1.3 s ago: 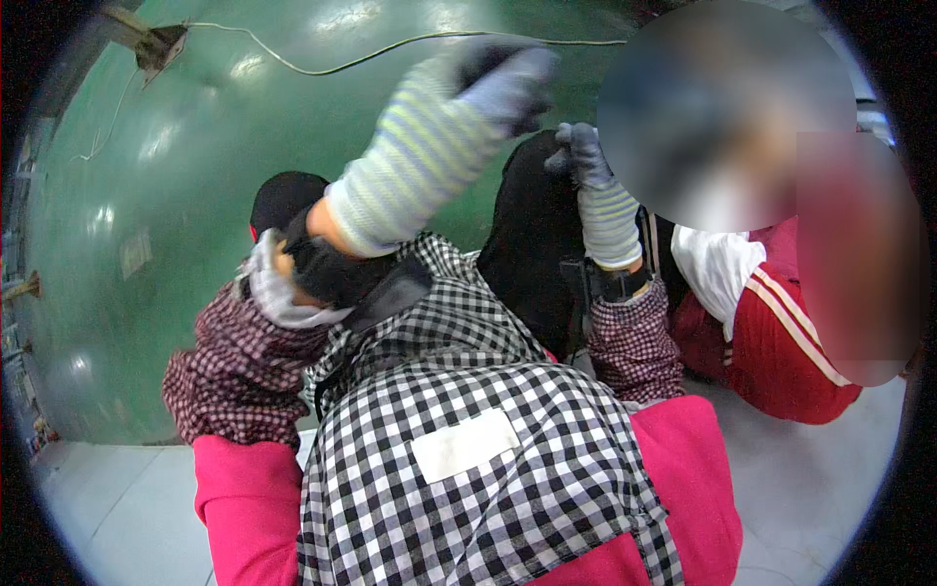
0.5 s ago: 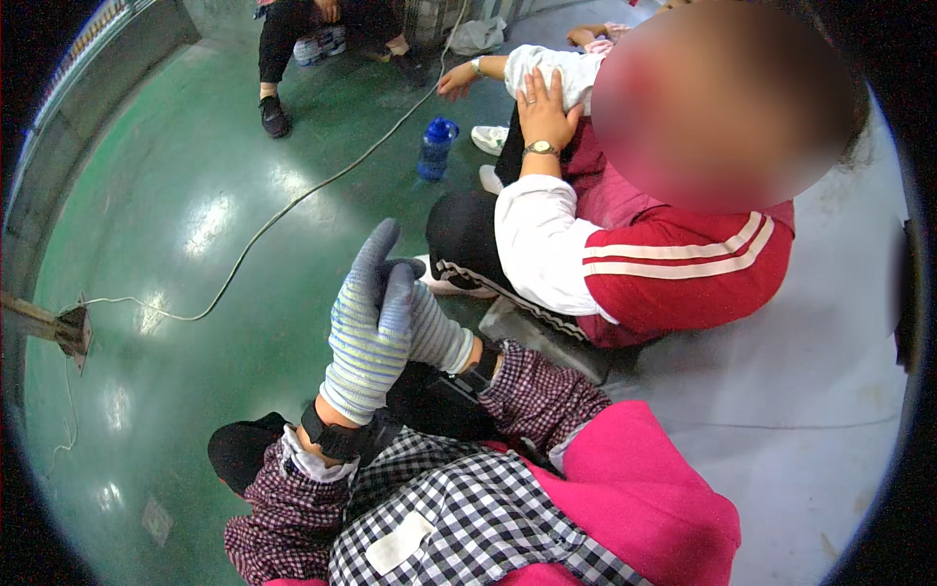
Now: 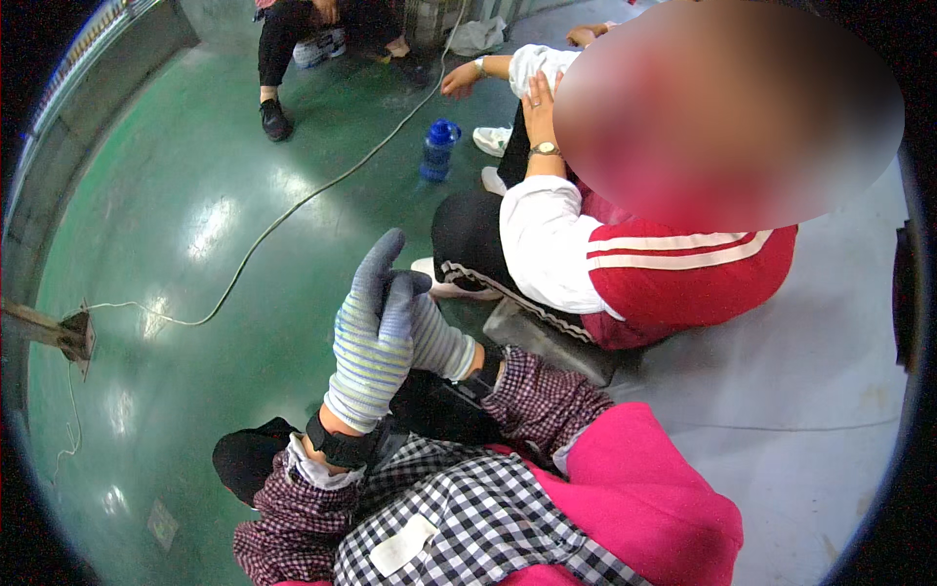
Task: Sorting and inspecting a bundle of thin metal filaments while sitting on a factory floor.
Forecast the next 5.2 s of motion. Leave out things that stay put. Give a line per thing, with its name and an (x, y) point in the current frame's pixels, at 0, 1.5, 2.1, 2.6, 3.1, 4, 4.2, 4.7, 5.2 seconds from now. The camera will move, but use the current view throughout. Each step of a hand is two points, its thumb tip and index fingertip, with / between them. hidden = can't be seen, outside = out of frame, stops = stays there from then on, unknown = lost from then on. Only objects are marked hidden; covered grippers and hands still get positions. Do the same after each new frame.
bundle of thin silver metal filaments: hidden (422, 319) (418, 307) (345, 370) (321, 407) (287, 462) (283, 492) (301, 508) (279, 496)
left hand: (402, 285)/(395, 239) (248, 355)/(262, 293) (202, 385)/(236, 317) (238, 369)/(231, 322) (297, 426)/(257, 368) (324, 490)/(316, 466) (319, 501)/(304, 466) (262, 496)/(294, 461) (285, 511)/(296, 495)
right hand: (366, 316)/(355, 295) (367, 339)/(368, 335) (436, 228)/(435, 272) (326, 315)/(320, 344) (308, 419)/(312, 398) (294, 522)/(208, 413) (246, 515)/(210, 454) (229, 455)/(216, 444) (242, 490)/(229, 471)

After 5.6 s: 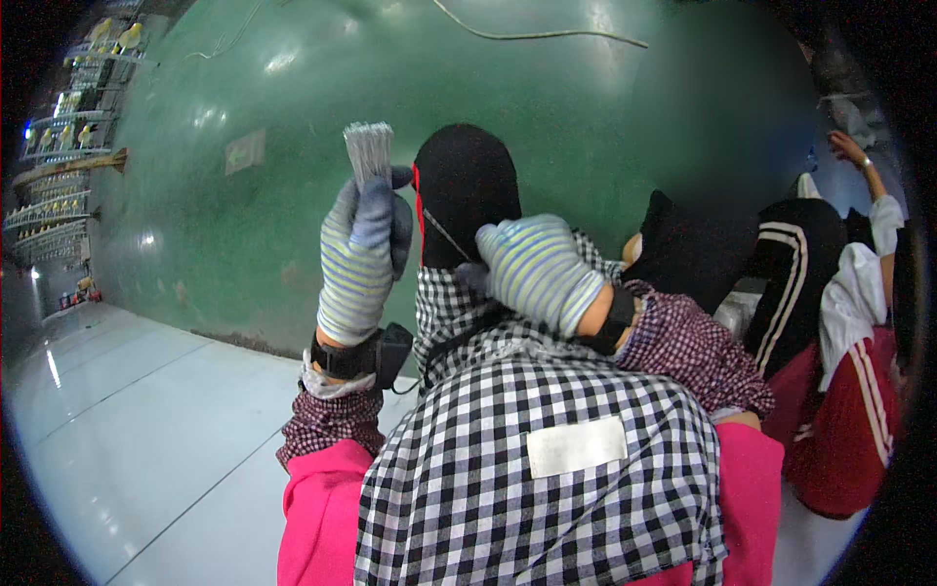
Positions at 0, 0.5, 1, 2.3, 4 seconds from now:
bundle of thin silver metal filaments: (370, 164) (398, 159) (518, 195) (518, 161) (544, 141)
single thin metal tie wire: (447, 236) (489, 209) (553, 172) (535, 185) (541, 166)
left hand: (369, 178)/(399, 180) (410, 199)/(419, 184) (503, 230)/(497, 147) (523, 194)/(533, 170) (532, 185)/(533, 116)
right hand: (467, 276)/(499, 263) (511, 221)/(514, 201) (560, 212)/(560, 193) (556, 211)/(538, 185) (547, 194)/(534, 197)

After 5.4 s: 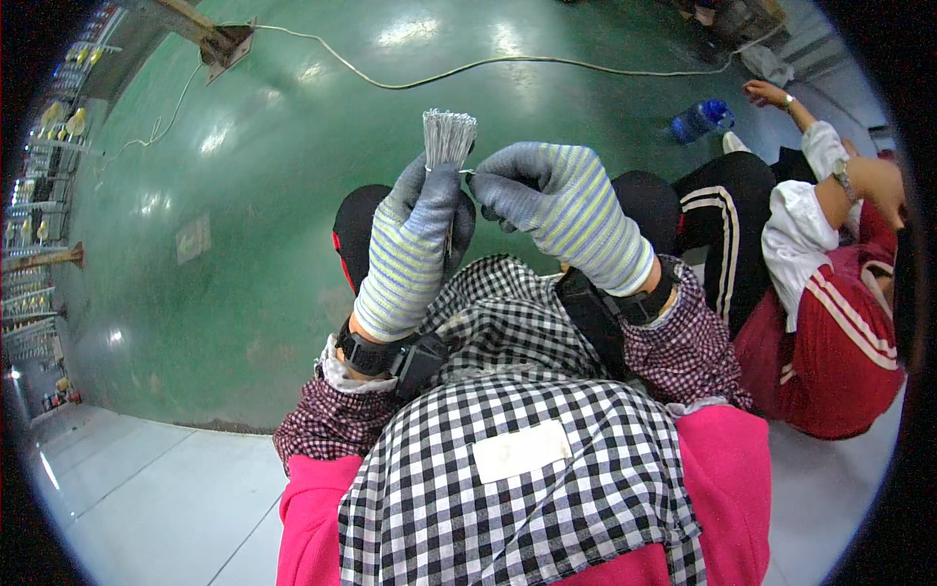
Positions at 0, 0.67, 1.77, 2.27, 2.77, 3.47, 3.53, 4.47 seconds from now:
bundle of thin silver metal filaments: (447, 154) (466, 140) (409, 157) (392, 164) (438, 145) (479, 134) (478, 134) (495, 139)
single thin metal tie wire: (463, 171) (477, 156) (424, 167) (410, 180) (461, 154) (497, 144) (495, 145) (503, 155)
left hand: (448, 167)/(464, 155) (468, 157)/(479, 149) (406, 165)/(434, 171) (390, 178)/(420, 188) (436, 158)/(462, 175) (477, 146)/(497, 159) (476, 146)/(496, 159) (498, 154)/(518, 170)
right hand: (477, 195)/(479, 190) (493, 169)/(499, 161) (414, 281)/(443, 131) (400, 281)/(427, 149) (473, 192)/(487, 110) (518, 161)/(512, 98) (517, 158)/(512, 99) (502, 113)/(471, 95)

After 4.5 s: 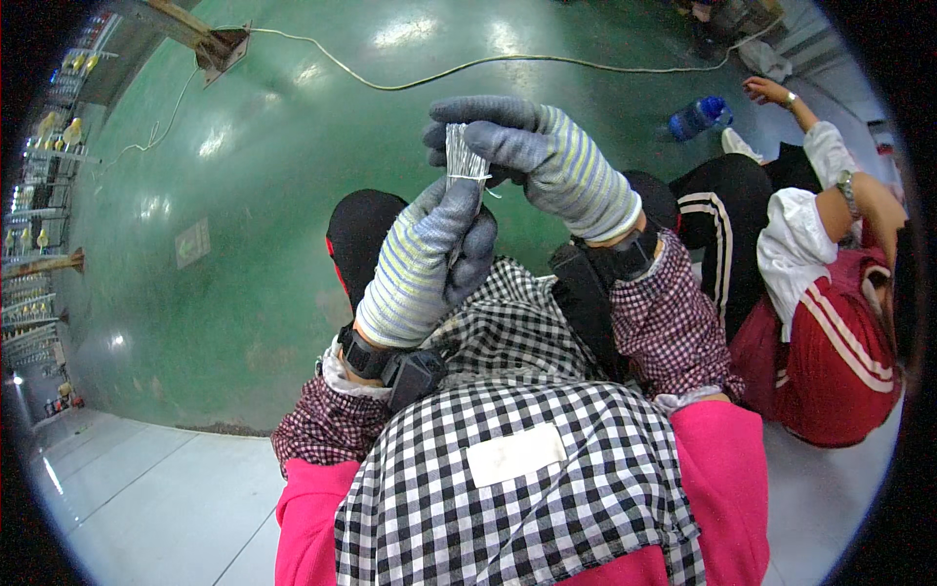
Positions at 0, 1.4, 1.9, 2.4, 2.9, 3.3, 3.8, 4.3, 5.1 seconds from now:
bundle of thin silver metal filaments: (466, 161) (449, 156) (448, 147) (468, 155) (483, 190) (484, 167) (489, 160) (488, 160) (462, 180)
single thin metal tie wire: (474, 179) (449, 170) (450, 168) (462, 188) (493, 169) (479, 187) (478, 190) (479, 194) (454, 225)
left hand: (467, 180)/(492, 192) (472, 191)/(472, 170) (457, 194)/(434, 137) (455, 207)/(441, 134) (433, 191)/(421, 154) (491, 223)/(499, 182) (495, 222)/(480, 162) (485, 208)/(478, 165) (474, 239)/(461, 181)
right hand: (471, 135)/(441, 113) (472, 180)/(467, 159) (468, 172)/(473, 154) (482, 177)/(475, 178) (508, 196)/(505, 173) (498, 218)/(499, 191) (497, 202)/(496, 187) (535, 179)/(500, 203) (464, 248)/(483, 215)

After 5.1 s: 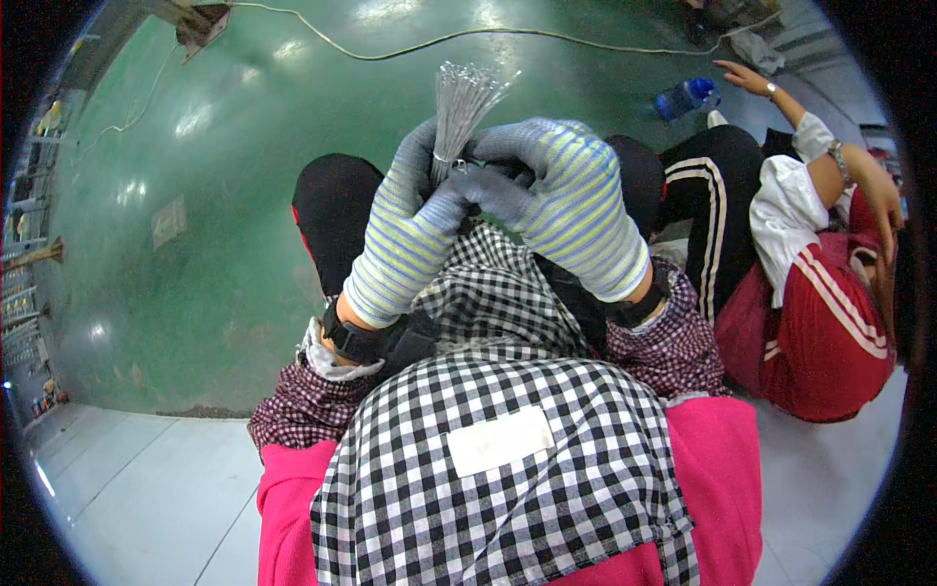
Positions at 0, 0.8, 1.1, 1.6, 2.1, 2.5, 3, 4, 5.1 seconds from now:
bundle of thin silver metal filaments: (458, 120) (501, 179) (503, 176) (499, 96) (517, 100) (515, 128) (448, 87) (481, 141) (510, 161)
single thin metal tie wire: (449, 163) (481, 217) hidden hidden hidden hidden hidden hidden hidden
left hand: (470, 178)/(456, 124) (516, 236)/(522, 207) (525, 213)/(519, 180) (474, 162)/(461, 125) (338, 162)/(343, 145) (365, 158)/(361, 150) (424, 109)/(402, 74) (461, 141)/(443, 88) (446, 186)/(434, 154)
right hand: (461, 182)/(480, 152) (539, 173)/(456, 92) (497, 106)/(464, 112) (471, 94)/(453, 82) (494, 95)/(505, 84) (499, 131)/(510, 112) (483, 64)/(467, 59) (475, 146)/(475, 111) (497, 162)/(501, 153)

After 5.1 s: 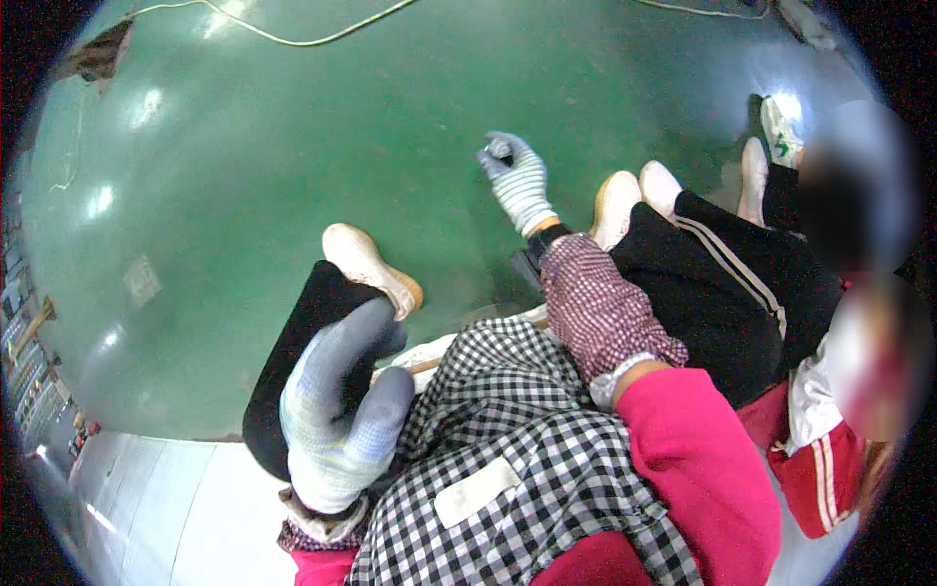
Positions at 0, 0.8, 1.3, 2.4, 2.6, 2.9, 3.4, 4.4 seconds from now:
bundle of thin silver metal filaments: (498, 149) (403, 153) (452, 205) (437, 253) (433, 252) (433, 256) (436, 270) (470, 252)
left hand: (400, 378)/(371, 318) (381, 227)/(399, 140) (389, 261)/(453, 184) (399, 194)/(488, 174) (396, 198)/(486, 172) (398, 204)/(480, 209) (396, 229)/(489, 213) (357, 195)/(498, 188)
right hand: (480, 153)/(484, 139) (593, 103)/(491, 80) (440, 188)/(400, 112) (450, 260)/(428, 105) (442, 267)/(424, 108) (436, 271)/(431, 101) (449, 314)/(453, 115) (472, 215)/(470, 90)

